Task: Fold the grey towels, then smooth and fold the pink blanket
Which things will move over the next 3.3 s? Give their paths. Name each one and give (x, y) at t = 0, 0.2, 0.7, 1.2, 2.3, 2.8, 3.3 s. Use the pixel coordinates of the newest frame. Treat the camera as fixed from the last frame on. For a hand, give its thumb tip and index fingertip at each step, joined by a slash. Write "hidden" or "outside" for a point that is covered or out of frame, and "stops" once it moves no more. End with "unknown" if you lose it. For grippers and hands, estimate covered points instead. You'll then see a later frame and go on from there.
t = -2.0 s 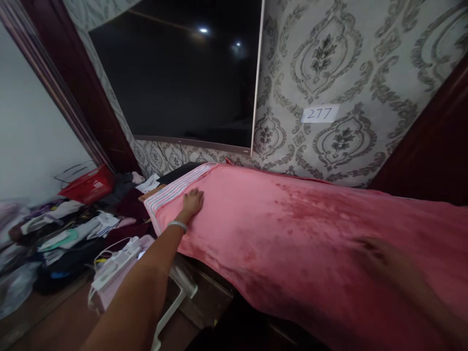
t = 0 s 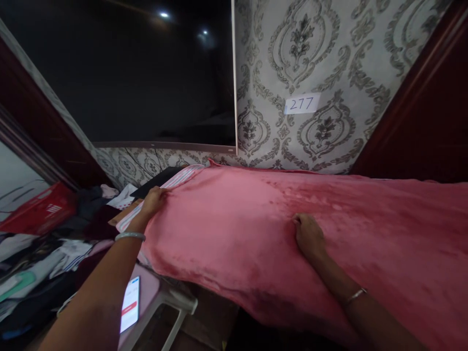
pink fleece blanket: (296, 239) (299, 241) (301, 245) (307, 250) (331, 259) outside (324, 218)
left hand: (165, 195)/(170, 195) (159, 193)/(163, 193) (153, 188)/(157, 188) (140, 186)/(143, 187) unknown
right hand: (296, 221)/(293, 225) (296, 219)/(292, 222) (281, 230)/(284, 230) (303, 224)/(301, 228) (373, 241)/(358, 239) unknown

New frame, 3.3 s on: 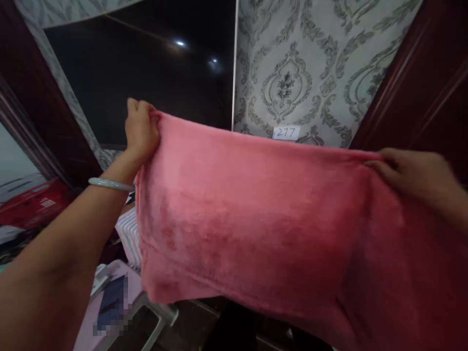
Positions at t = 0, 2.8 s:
pink fleece blanket: (292, 224) (310, 248)
left hand: (154, 117)/(155, 112) (168, 237)/(164, 243)
right hand: (348, 160)/(356, 168) (348, 247)/(336, 238)

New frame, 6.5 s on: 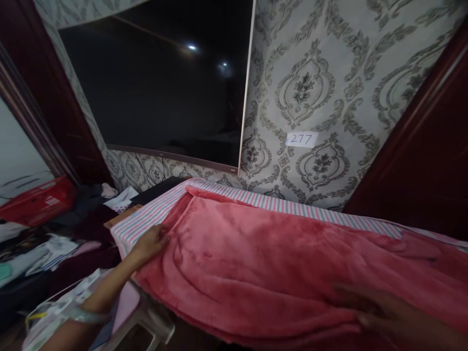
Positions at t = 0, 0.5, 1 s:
pink fleece blanket: (300, 273) (281, 255) (280, 253)
left hand: (174, 231)/(173, 226) (206, 199)/(203, 200) (226, 207)/(226, 211)

